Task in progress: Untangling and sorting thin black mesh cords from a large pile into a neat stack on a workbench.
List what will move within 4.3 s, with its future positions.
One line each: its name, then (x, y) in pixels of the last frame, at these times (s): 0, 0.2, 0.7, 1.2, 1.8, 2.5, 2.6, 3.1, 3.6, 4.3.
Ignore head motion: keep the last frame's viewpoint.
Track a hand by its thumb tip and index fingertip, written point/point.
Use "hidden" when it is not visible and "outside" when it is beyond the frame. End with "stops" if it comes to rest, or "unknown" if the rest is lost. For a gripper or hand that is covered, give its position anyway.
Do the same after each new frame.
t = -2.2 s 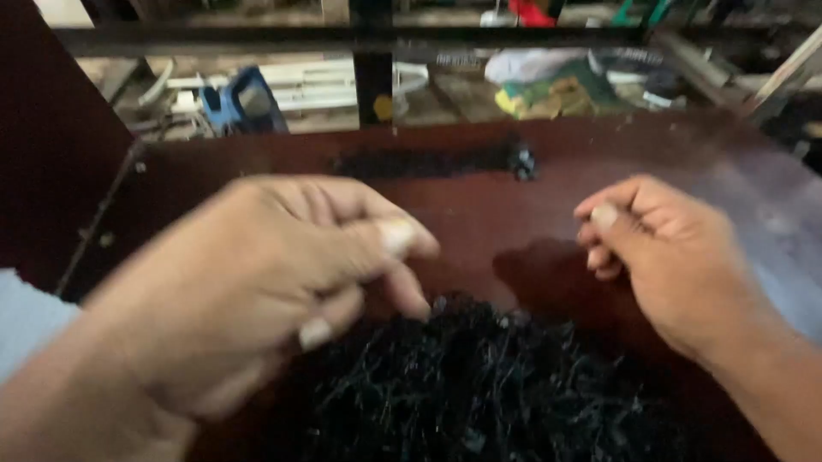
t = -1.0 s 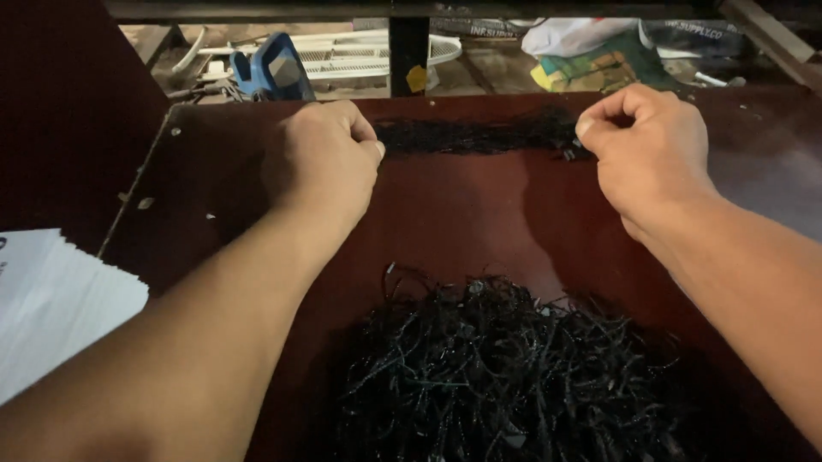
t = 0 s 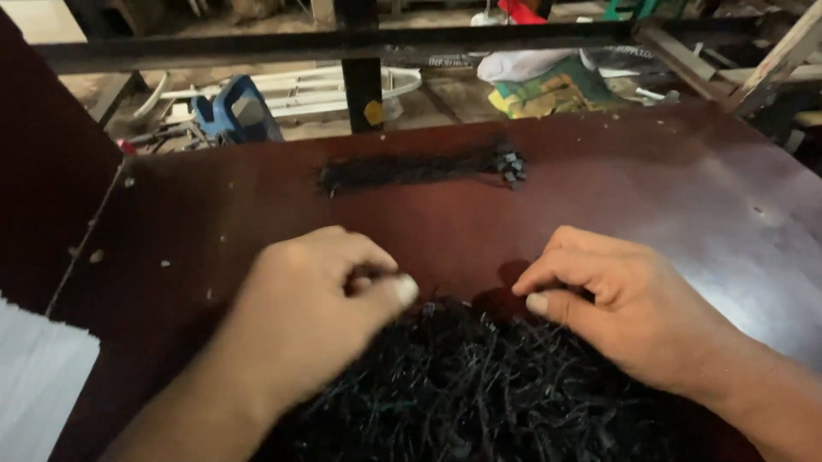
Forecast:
thin black cord: hidden hidden hidden hidden hidden hidden hidden (462, 300) (464, 320) (470, 300)
left hand: (407, 288)/(399, 287) (400, 288)/(411, 300) (395, 311)/(378, 318) (383, 346)/(372, 340) (404, 261)/(392, 262) (411, 346)/(405, 330) (396, 341)/(402, 347) (449, 302)/(445, 281) (463, 300)/(458, 276) (445, 312)/(464, 298)
right hand: (531, 299)/(518, 299) (541, 294)/(519, 301) (566, 312)/(524, 309) (552, 308)/(530, 314) (507, 278)/(479, 269) (527, 320)/(506, 325) (524, 320)/(512, 327) (463, 318)/(451, 307) (466, 334)/(461, 329) (494, 322)/(481, 341)

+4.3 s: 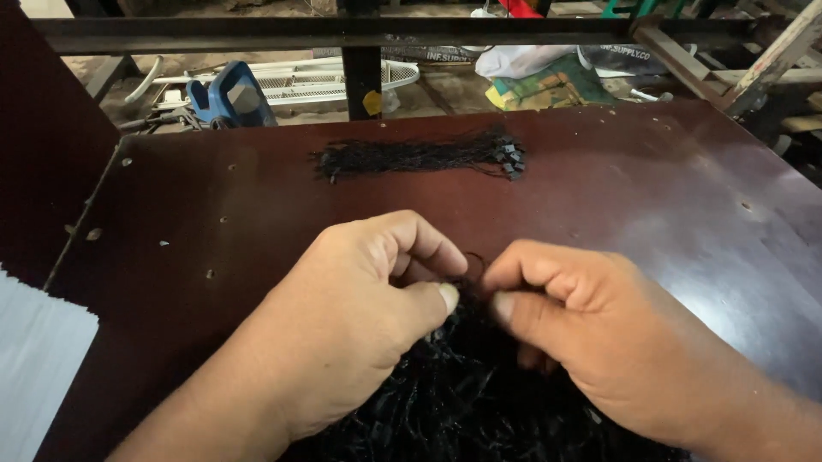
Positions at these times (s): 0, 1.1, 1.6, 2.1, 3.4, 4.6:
thin black cord: (473, 285) (520, 280) (516, 237) (484, 232) (426, 161) hidden
left hand: (449, 294)/(467, 282) (570, 321)/(564, 265) (446, 282)/(431, 318) (370, 263)/(368, 303) (341, 168)/(339, 165) (329, 157)/(335, 165)
right hand: (494, 307)/(481, 325) (530, 248)/(531, 250) (589, 200)/(591, 212) (597, 208)/(588, 209) (514, 161)/(510, 172) (506, 249)/(488, 243)

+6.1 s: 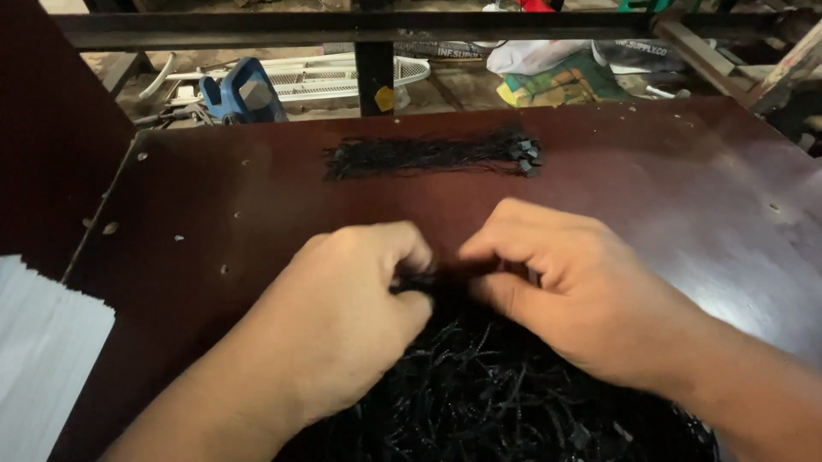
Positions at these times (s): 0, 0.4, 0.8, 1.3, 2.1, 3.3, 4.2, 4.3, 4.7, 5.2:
thin black cord: (443, 280) (461, 272) (458, 282) (501, 282) (498, 251) (520, 262) (563, 207) (596, 185) (554, 199) (556, 229)
left hand: (407, 304)/(425, 306) (442, 297)/(453, 283) (457, 288)/(437, 262) (462, 300)/(486, 291) (449, 245)/(466, 255) (567, 145)/(569, 119) (537, 311)/(536, 231) (531, 263)/(505, 195) (653, 252)/(640, 253) (630, 269)/(512, 145)
right hand: (473, 282)/(456, 279) (470, 281)/(452, 264) (465, 278)/(467, 286) (524, 298)/(519, 288) (533, 261)/(528, 264) (538, 241)/(530, 256) (610, 137)/(610, 137) (608, 150)/(608, 144) (629, 93)/(633, 95) (566, 226)/(556, 212)

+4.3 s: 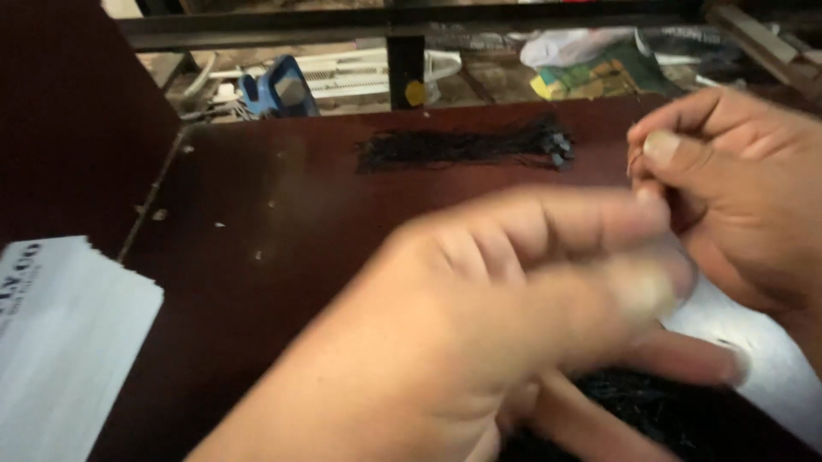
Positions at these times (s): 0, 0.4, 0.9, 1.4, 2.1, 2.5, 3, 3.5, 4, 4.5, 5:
thin black cord: (628, 180) (581, 194) (582, 224) (481, 207) (465, 152) (465, 153) hidden hidden hidden hidden hidden
left hand: (551, 256)/(530, 189) (680, 248)/(668, 249) (655, 265)/(538, 138) (356, 216)/(370, 234) (364, 163)/(360, 179) (365, 166)/(364, 179) (409, 199)/(404, 216) (481, 294)/(462, 266) (449, 286)/(446, 297) (444, 282)/(443, 289) (442, 283)/(443, 294)
right hand: (642, 144)/(642, 137) (666, 84)/(671, 85) (592, 221)/(582, 206) (598, 189)/(597, 192) (570, 143)/(568, 153) (567, 147)/(558, 157) (585, 205)/(565, 197) (535, 301)/(507, 278) (536, 283)/(532, 292) (558, 269)/(538, 269) (568, 250)/(543, 248)

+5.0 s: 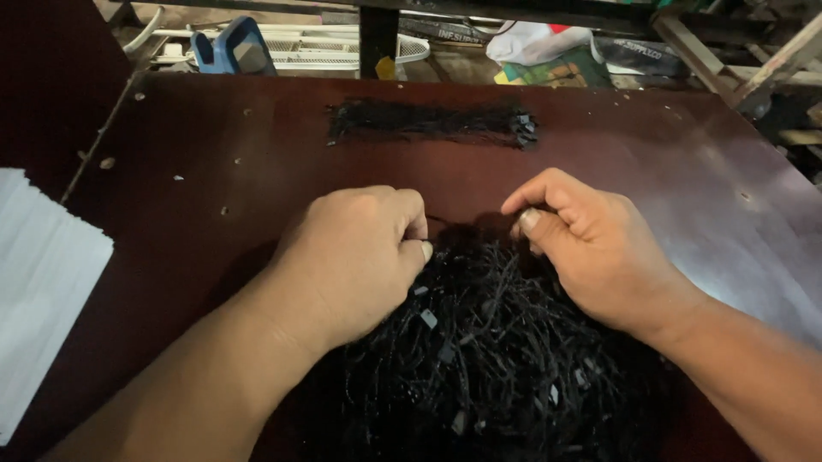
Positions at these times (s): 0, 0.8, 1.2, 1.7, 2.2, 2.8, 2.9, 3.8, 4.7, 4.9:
thin black cord: (473, 231) (470, 229) (467, 229) (466, 227) (473, 226) (473, 228) (473, 221) (468, 221) (554, 210) (515, 198)
left hand: (414, 244)/(414, 256) (418, 242)/(408, 256) (413, 242)/(405, 256) (413, 241)/(404, 254) (413, 238)/(410, 250) (407, 209)/(400, 228) (401, 206)/(399, 217) (396, 200)/(391, 203) (420, 161)/(412, 113) (554, 234)/(529, 127)
right hand: (531, 218)/(508, 216) (521, 223)/(499, 225) (519, 224)/(502, 226) (520, 223)/(501, 225) (529, 226)/(509, 223) (541, 219)/(520, 210) (545, 218)/(524, 208) (534, 219)/(523, 210) (591, 171)/(564, 173) (529, 181)/(511, 188)

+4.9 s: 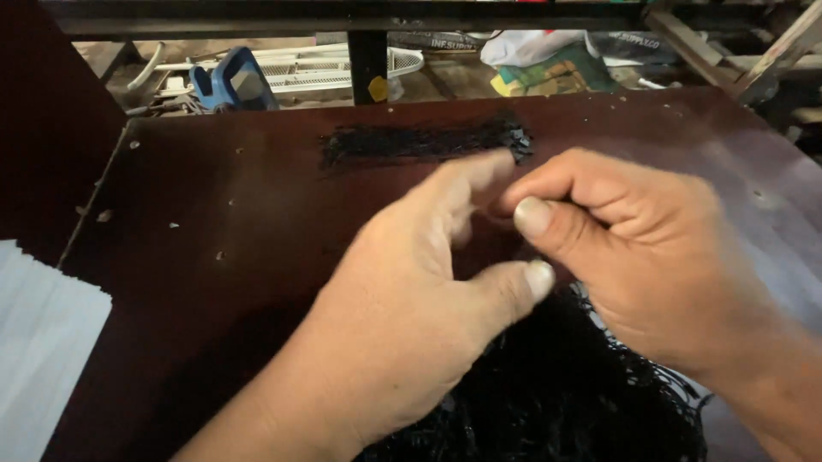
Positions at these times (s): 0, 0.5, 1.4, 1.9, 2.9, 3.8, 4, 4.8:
thin black cord: (507, 228) (555, 209) (452, 204) (439, 156) hidden hidden hidden hidden
left hand: (546, 275)/(514, 158) (449, 268)/(467, 252) (350, 213)/(352, 243) (330, 168)/(332, 193) (410, 254)/(397, 258) (415, 286)/(393, 276) (413, 280)/(380, 294) (460, 241)/(453, 244)
right hand: (520, 211)/(502, 218) (630, 134)/(615, 145) (557, 191)/(551, 194) (544, 146)/(542, 157) (505, 282)/(478, 274) (521, 292)/(501, 291) (510, 266)/(495, 268) (464, 280)/(463, 257)

